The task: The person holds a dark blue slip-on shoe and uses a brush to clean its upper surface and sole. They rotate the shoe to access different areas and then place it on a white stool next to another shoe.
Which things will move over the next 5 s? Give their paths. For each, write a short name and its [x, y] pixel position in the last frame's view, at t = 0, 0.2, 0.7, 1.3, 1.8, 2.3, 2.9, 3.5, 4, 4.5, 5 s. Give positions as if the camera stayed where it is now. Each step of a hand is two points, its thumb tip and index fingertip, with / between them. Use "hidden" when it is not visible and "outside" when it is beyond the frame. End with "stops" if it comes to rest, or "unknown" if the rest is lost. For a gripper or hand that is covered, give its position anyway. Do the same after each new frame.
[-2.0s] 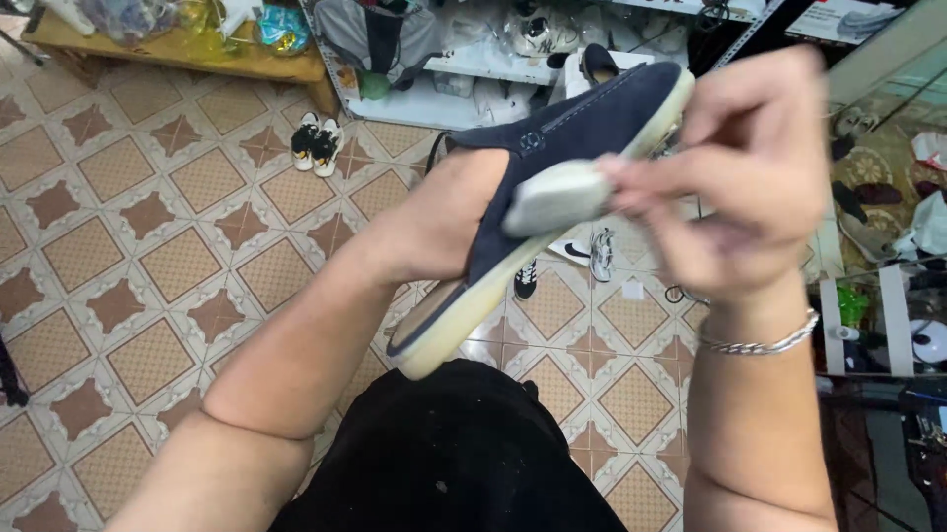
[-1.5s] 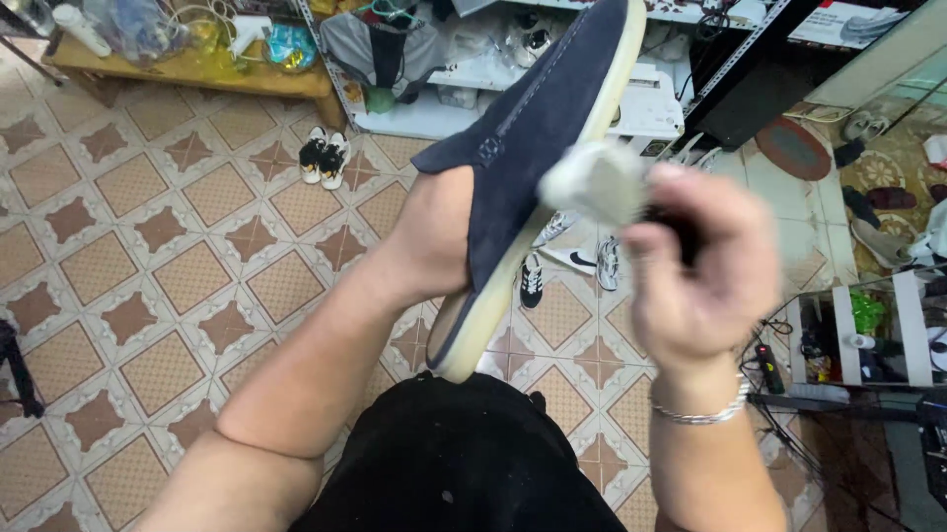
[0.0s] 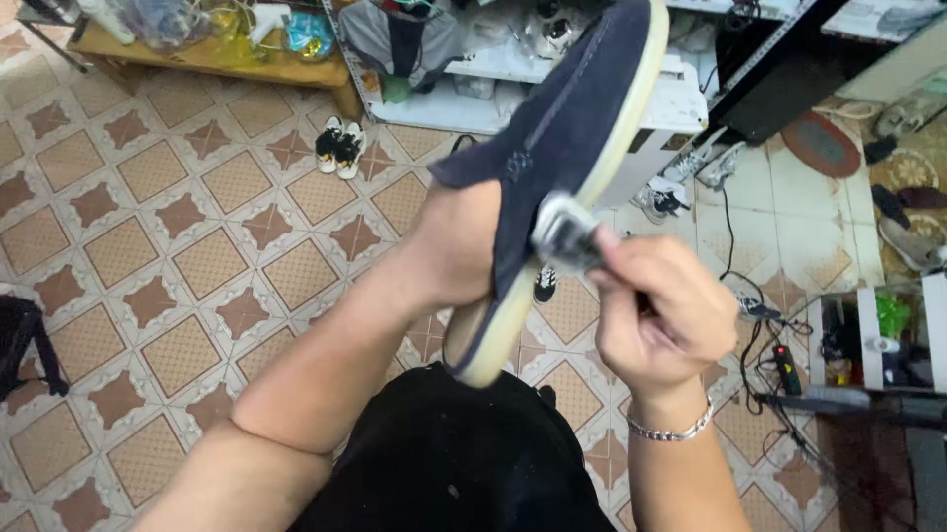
dark blue slip-on shoe: [559, 170] [556, 167] [508, 164] [526, 185] [502, 191] [517, 210] [534, 226] [539, 217] [550, 224] [532, 216] [530, 250]
small shoe brush with white head and black handle: [574, 238] [527, 285] [541, 280] [517, 277] [520, 312] [550, 244] [638, 240] [603, 262] [642, 212] [672, 257] [557, 292]
left hand: [560, 230]/[568, 181] [558, 234]/[565, 188] [550, 227]/[544, 184] [559, 262]/[546, 189] [522, 237]/[528, 198] [533, 250]/[535, 195] [541, 259]/[550, 223] [550, 261]/[560, 222] [552, 263]/[568, 219] [521, 264]/[552, 236] [518, 291]/[555, 263]
right hand: [585, 260]/[596, 262] [571, 277]/[580, 290] [570, 288]/[575, 299] [560, 282]/[568, 292] [548, 311]/[550, 311] [563, 274]/[569, 276] [643, 262]/[668, 248] [613, 298]/[634, 273] [649, 263]/[646, 258] [657, 283]/[678, 263] [592, 305]/[603, 287]

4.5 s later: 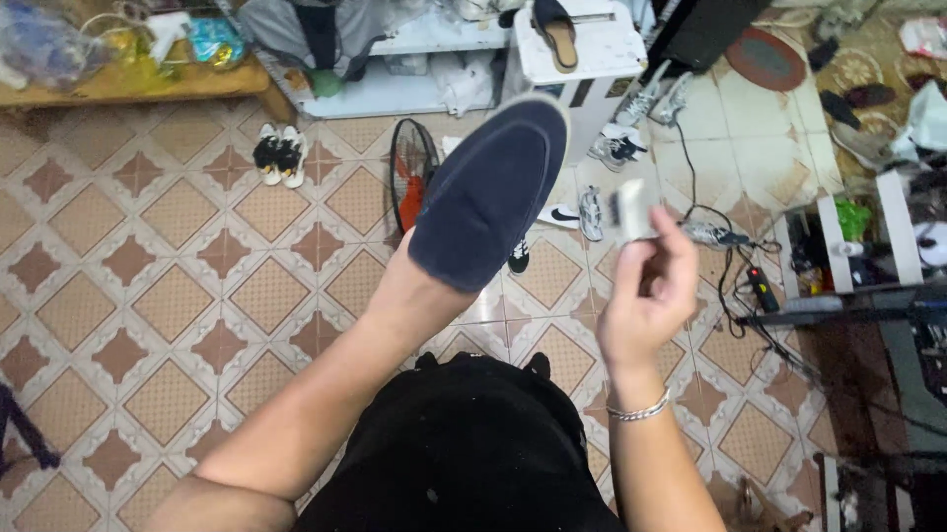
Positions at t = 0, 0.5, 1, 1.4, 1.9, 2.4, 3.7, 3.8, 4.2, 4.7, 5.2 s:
dark blue slip-on shoe: [485, 199] [495, 230] [522, 227] [617, 161] [734, 57] [713, 85] [763, 139] [766, 142] [757, 150] [768, 160] [765, 144]
small shoe brush with white head and black handle: [635, 219] [529, 268] [558, 292] [631, 221] [762, 105] [691, 158] [735, 190] [789, 213] [784, 165] [839, 179] [772, 225]
left hand: [484, 251]/[510, 217] [490, 274]/[522, 239] [521, 263]/[534, 241] [604, 213]/[627, 189] [684, 120]/[687, 116] [698, 43]/[732, 64] [735, 84]/[783, 139] [740, 83]/[789, 142] [739, 90]/[784, 154] [746, 90]/[796, 160] [724, 83]/[777, 135]
right hand: [624, 247]/[642, 224] [566, 275]/[573, 255] [511, 315]/[536, 311] [580, 236]/[597, 227] [699, 122]/[726, 124] [636, 151]/[653, 142] [734, 201]/[744, 205] [775, 218]/[787, 222] [775, 172]/[793, 171] [831, 190]/[844, 192] [763, 230]/[768, 232]

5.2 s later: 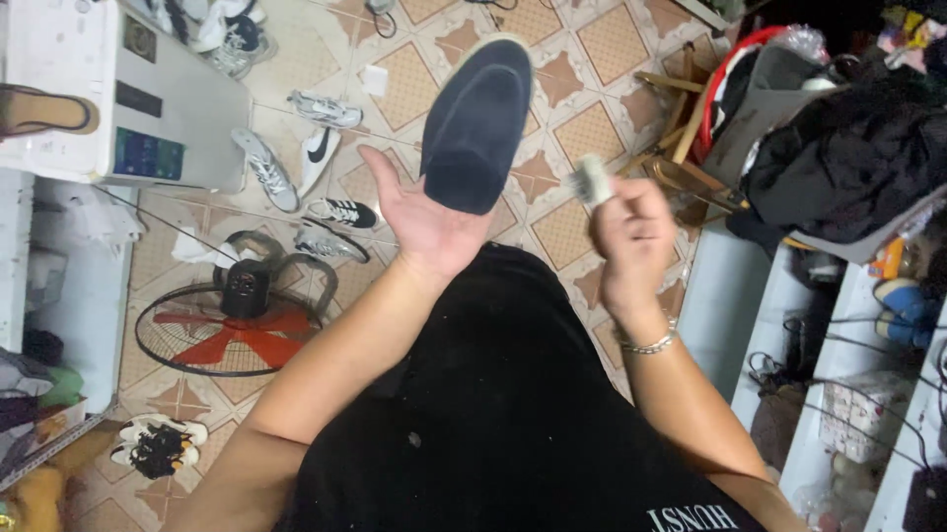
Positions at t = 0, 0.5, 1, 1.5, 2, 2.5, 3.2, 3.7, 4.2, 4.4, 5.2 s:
dark blue slip-on shoe: [476, 133] [484, 137] [493, 148] [496, 156] [475, 169] [478, 158] [481, 139] [495, 164] [374, 109] [360, 134] [372, 159]
small shoe brush with white head and black handle: [593, 185] [595, 150] [572, 99] [629, 79] [570, 147] [562, 162] [605, 158] [619, 74] [572, 164] [553, 188] [503, 162]
left hand: [360, 144]/[471, 116] [355, 147]/[491, 115] [351, 158]/[497, 117] [347, 177]/[508, 136] [387, 271]/[495, 193] [362, 281]/[499, 164] [298, 168]/[477, 125] [317, 175]/[488, 139] [247, 139]/[372, 69] [249, 155]/[350, 88] [239, 180]/[365, 103]
right hand: [600, 205]/[600, 192] [607, 171]/[610, 152] [577, 125]/[598, 104] [622, 115]/[645, 99] [580, 176]/[596, 156] [577, 195]/[597, 175] [608, 190]/[619, 171] [616, 102]/[645, 79] [584, 184]/[593, 168] [566, 203]/[572, 188] [515, 186]/[520, 163]

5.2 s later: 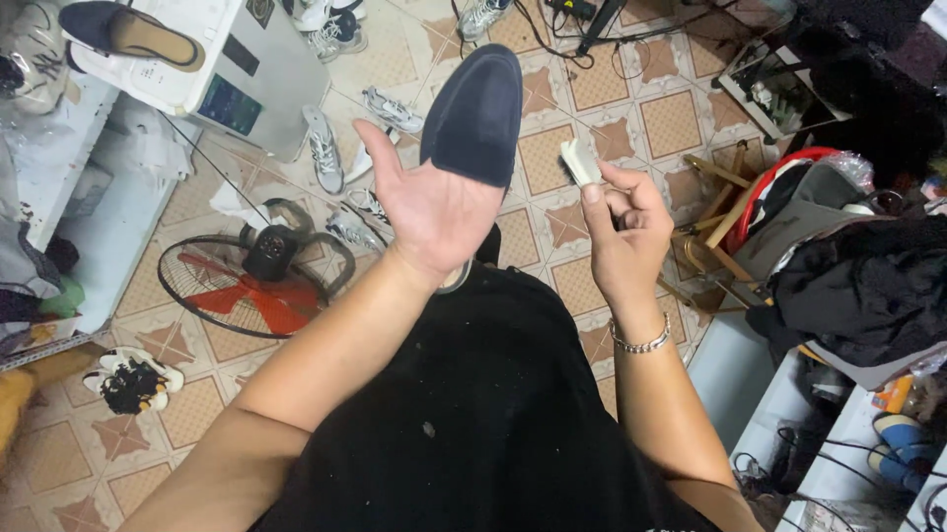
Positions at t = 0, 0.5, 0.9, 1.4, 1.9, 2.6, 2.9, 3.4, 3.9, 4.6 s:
dark blue slip-on shoe: [473, 126] [500, 143] [493, 148] [498, 146] [513, 156] [524, 152] [530, 161] [506, 162] [492, 171] [492, 176]
small shoe brush with white head and black handle: [583, 166] [596, 97] [521, 223] [526, 181] [559, 138] [517, 228] [697, 118] [640, 162] [497, 249] [653, 155]
left hand: [350, 113]/[484, 72] [374, 123]/[514, 97] [379, 135]/[513, 118] [384, 131]/[518, 110] [385, 130]/[534, 116] [375, 143]/[538, 144] [432, 226]/[546, 172] [524, 290]/[523, 210] [515, 313]/[540, 256] [368, 142]/[495, 142]
right hand: [589, 190]/[599, 170] [602, 122]/[617, 99] [540, 219]/[542, 207] [546, 196]/[556, 193] [566, 160]/[581, 151] [532, 251]/[545, 237] [679, 151]/[700, 147] [636, 191]/[657, 184] [549, 249]/[552, 242] [660, 176]/[668, 163]

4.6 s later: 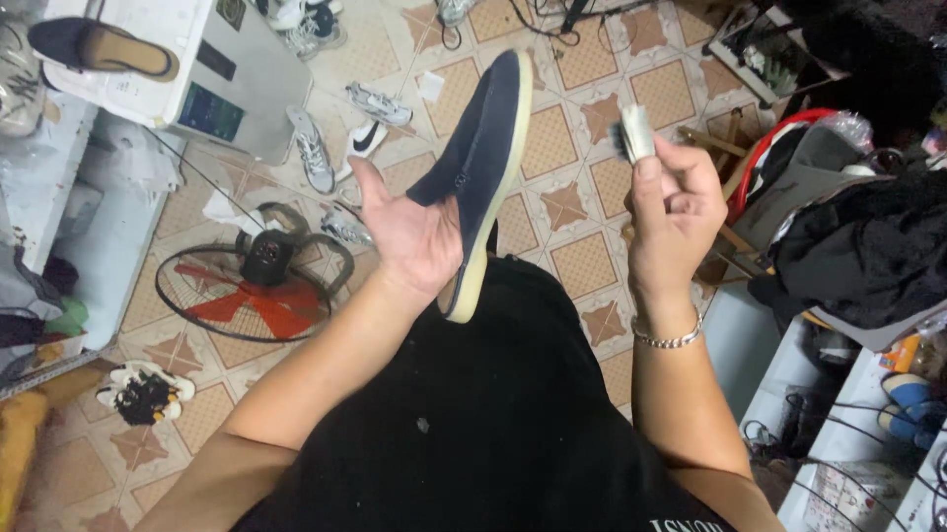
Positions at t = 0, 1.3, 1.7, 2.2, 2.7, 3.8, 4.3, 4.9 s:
dark blue slip-on shoe: [476, 174] [470, 169] [484, 166] [344, 167] [260, 140] outside outside outside
small shoe brush with white head and black handle: [636, 140] [488, 273] [556, 226] [524, 207] [357, 162] outside outside outside
dark blue slip-on shoe: [102, 49] [102, 49] [102, 49] [102, 49] [102, 49] [51, 23] [72, 26] [15, 2]
left hand: [348, 150]/[476, 140] [315, 176]/[471, 138] [326, 164]/[480, 135] [252, 216]/[337, 134] [226, 207]/[267, 159] [142, 46]/[130, 85] [144, 37]/[135, 74] [113, 25]/[78, 40]
right hand: [645, 161]/[652, 148] [514, 269]/[523, 252] [558, 239]/[576, 211] [510, 254]/[517, 233] [347, 241]/[326, 198] outside outside outside

